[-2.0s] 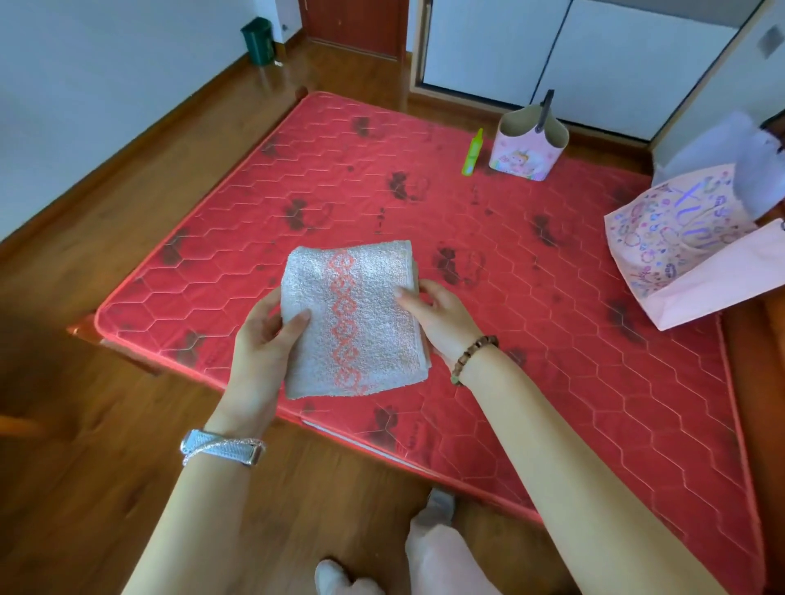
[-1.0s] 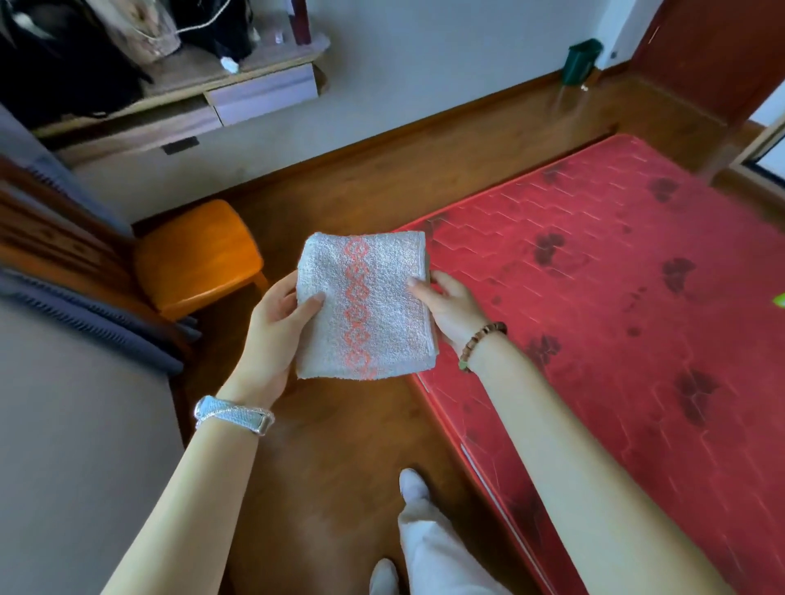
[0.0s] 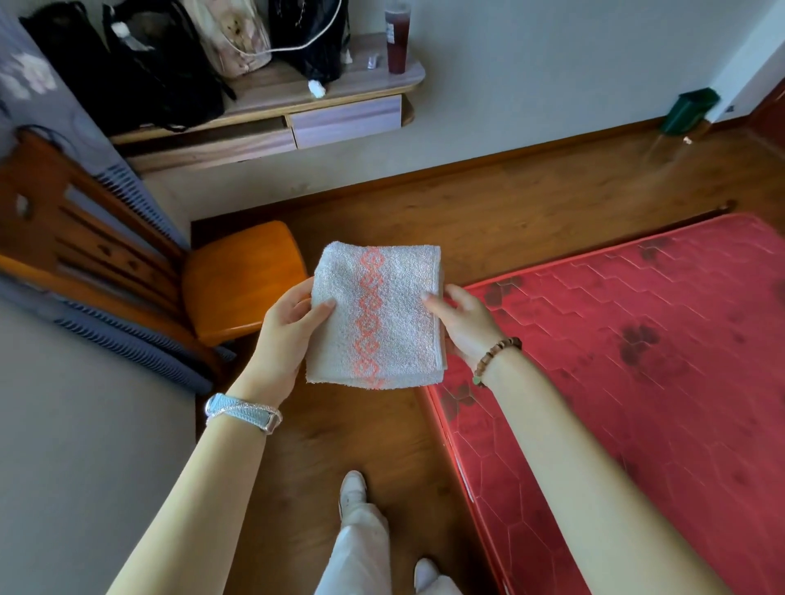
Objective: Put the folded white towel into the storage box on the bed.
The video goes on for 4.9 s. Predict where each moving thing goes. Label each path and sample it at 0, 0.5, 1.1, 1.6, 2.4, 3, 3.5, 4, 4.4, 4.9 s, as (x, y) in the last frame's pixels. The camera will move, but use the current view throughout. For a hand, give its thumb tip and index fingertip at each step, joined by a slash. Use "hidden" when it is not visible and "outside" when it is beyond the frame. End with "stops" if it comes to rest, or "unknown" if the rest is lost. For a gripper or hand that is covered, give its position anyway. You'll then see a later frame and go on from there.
folded white towel with orange pattern: (375, 315) (325, 230) (352, 169) (386, 123) (415, 76) (470, 74) (536, 59) (590, 54) (635, 39) (676, 39)
left hand: (333, 297)/(331, 278) (286, 206)/(293, 197) (326, 150)/(328, 146) (364, 100)/(365, 106) (404, 46)/(407, 60) (464, 49)/(469, 58) (532, 32)/(533, 41) (586, 29)/(589, 37) (634, 16)/(636, 24) (674, 21)/(674, 30)
right hand: (416, 290)/(412, 296) (358, 206)/(361, 221) (383, 133)/(397, 168) (417, 115)/(418, 116) (442, 74)/(447, 86) (496, 74)/(497, 84) (563, 60)/(563, 69) (616, 58)/(613, 66) (660, 43)/(657, 46) (704, 39)/(702, 41)

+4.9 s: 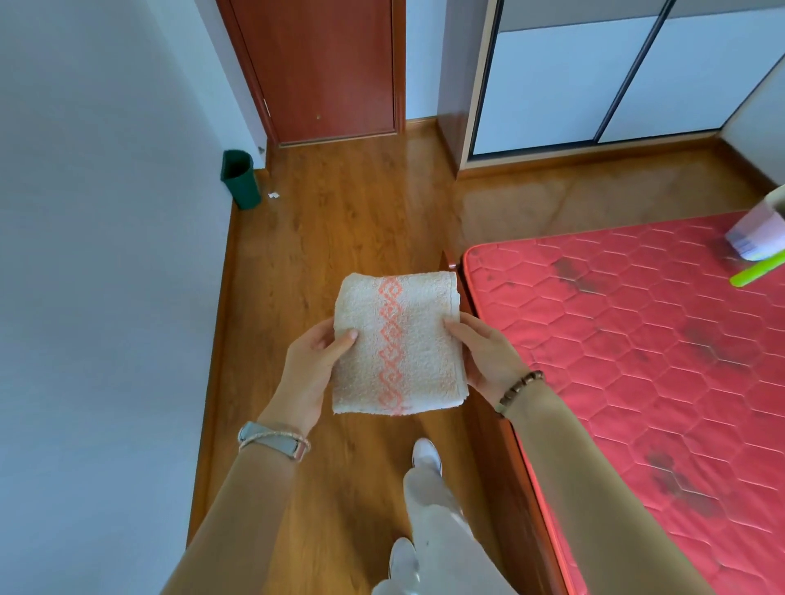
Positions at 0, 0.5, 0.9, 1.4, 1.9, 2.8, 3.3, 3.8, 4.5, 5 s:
folded white towel with orange pattern: (399, 343) (401, 229) (400, 174) (407, 141) (384, 100) (410, 47) (468, 32) (519, 25) (556, 34) (604, 38)
left hand: (356, 331)/(349, 316) (369, 216)/(363, 210) (370, 162)/(364, 161) (381, 126)/(378, 129) (364, 82)/(364, 80) (396, 27)/(397, 28) (457, 16)/(459, 9) (514, 5)/(519, 8) (557, 16)/(562, 18) (607, 19)/(613, 25)
right hand: (446, 321)/(434, 316) (439, 212)/(429, 211) (433, 156)/(425, 156) (438, 128)/(431, 130) (413, 94)/(410, 98) (436, 42)/(433, 48) (492, 32)/(489, 38) (539, 28)/(536, 33) (572, 39)/(570, 45) (620, 44)/(619, 49)

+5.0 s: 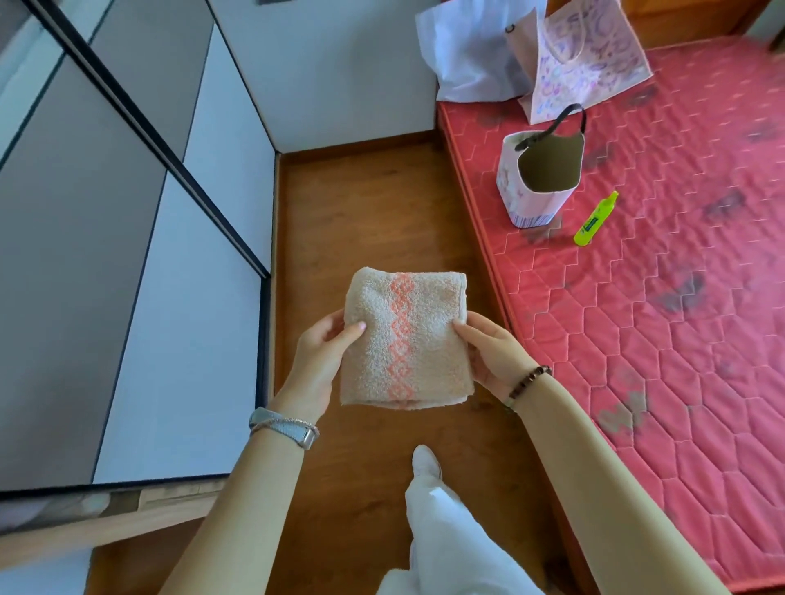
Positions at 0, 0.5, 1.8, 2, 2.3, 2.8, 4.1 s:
folded white towel with orange pattern: (406, 339) (429, 245) (463, 123) (480, 114) (524, 93) (569, 105) (551, 161)
left hand: (363, 323)/(361, 308) (392, 228)/(392, 216) (441, 99)/(441, 101) (461, 90)/(461, 92) (509, 67)/(509, 70) (552, 80)/(555, 87) (532, 125)/(538, 123)
right hand: (454, 322)/(438, 318) (473, 231)/(460, 228) (497, 117)/(491, 120) (509, 107)/(508, 114) (547, 85)/(540, 101) (598, 100)/(591, 106) (561, 159)/(560, 163)

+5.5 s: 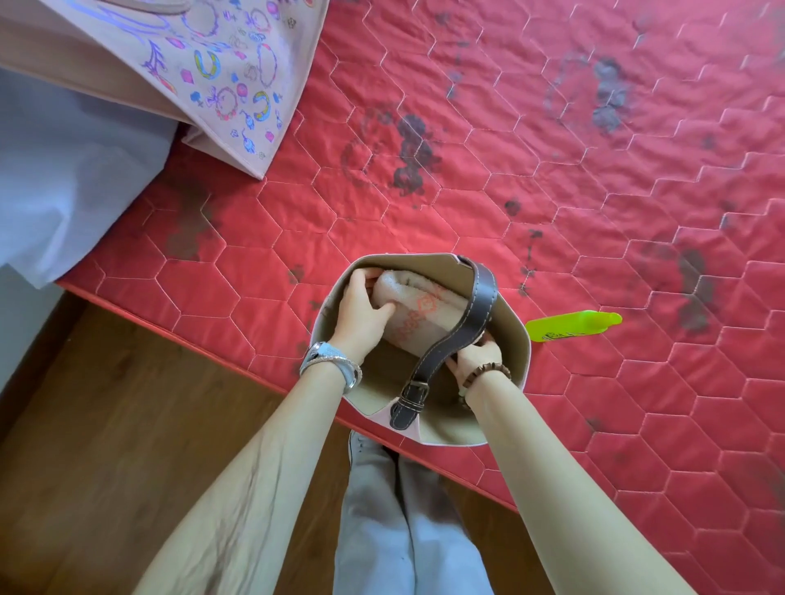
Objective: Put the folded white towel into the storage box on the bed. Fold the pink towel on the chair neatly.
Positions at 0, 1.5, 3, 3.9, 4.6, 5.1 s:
folded white towel with orange pattern: (423, 314) (422, 330) (422, 330) (422, 330) hidden hidden
left hand: (392, 304)/(383, 274) (360, 281)/(365, 276) unknown
right hand: (452, 338)/(458, 330) (501, 328)/(491, 340) unknown

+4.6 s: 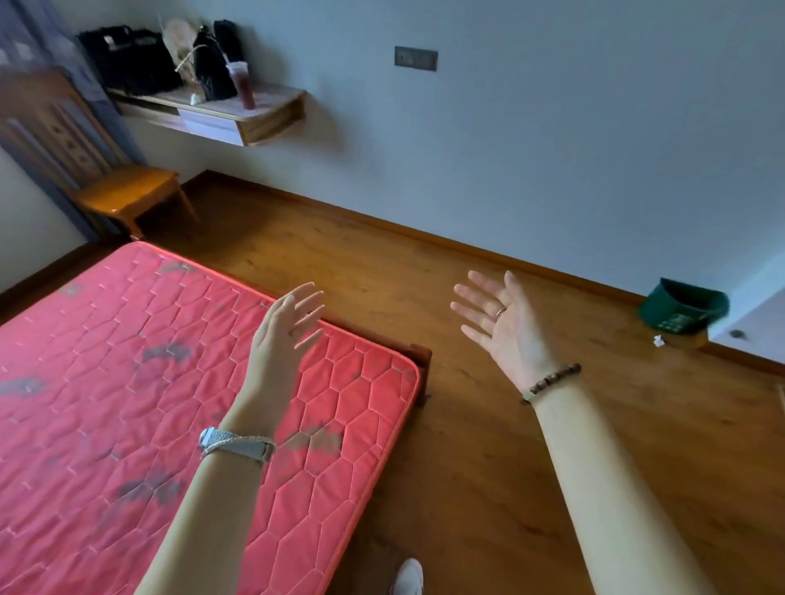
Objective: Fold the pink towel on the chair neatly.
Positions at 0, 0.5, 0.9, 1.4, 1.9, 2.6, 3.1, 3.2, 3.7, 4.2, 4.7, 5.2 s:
left hand: (292, 297)/(315, 286) (377, 241)/(394, 236) (454, 184)/(460, 183) (463, 144)/(465, 148) (432, 133)/(439, 132) (380, 108)/(385, 105) (365, 78)/(342, 102) (344, 94)/(336, 100) (316, 100)/(307, 105) (257, 94)/(252, 96) (202, 93)/(197, 95) (172, 101)/(168, 105)
right hand: (500, 273)/(466, 277) (553, 241)/(520, 243) (586, 188)/(555, 191) (584, 147)/(558, 153) (535, 120)/(515, 127) (460, 83)/(445, 92) (413, 62)/(402, 69) (407, 59)/(395, 68) (372, 62)/(361, 71) (316, 51)/(305, 62) (263, 48)/(252, 62) (218, 56)/(210, 70)

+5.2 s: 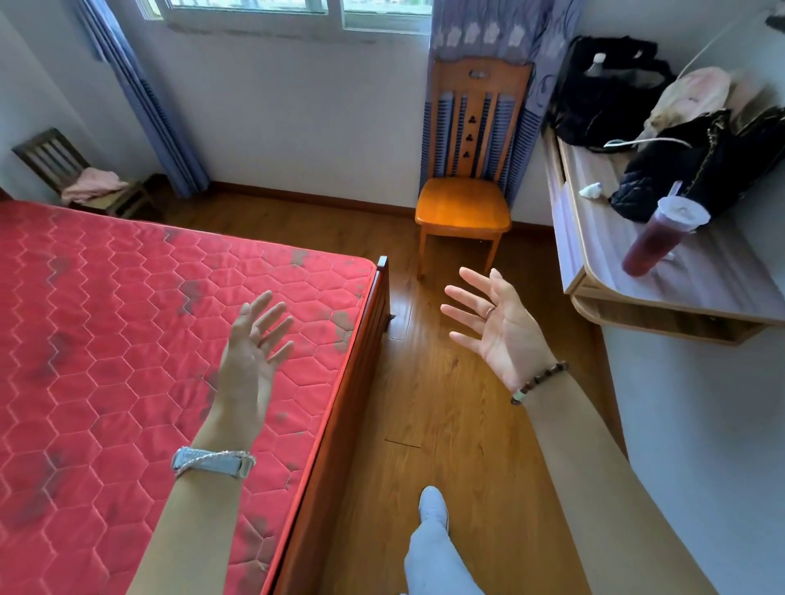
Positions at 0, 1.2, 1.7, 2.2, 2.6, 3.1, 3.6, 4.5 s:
left hand: (247, 305)/(275, 290) (327, 151)/(331, 149) (312, 117)/(317, 117) (329, 102)/(332, 104) (336, 93)/(335, 95) (335, 84)/(333, 85) (304, 76)/(302, 80) (210, 56)/(206, 63)
right hand: (486, 270)/(459, 270) (481, 124)/(463, 130) (447, 83)/(433, 91) (445, 67)/(435, 76) (436, 49)/(425, 57) (417, 44)/(409, 54) (378, 39)/(369, 48) (269, 21)/(260, 32)

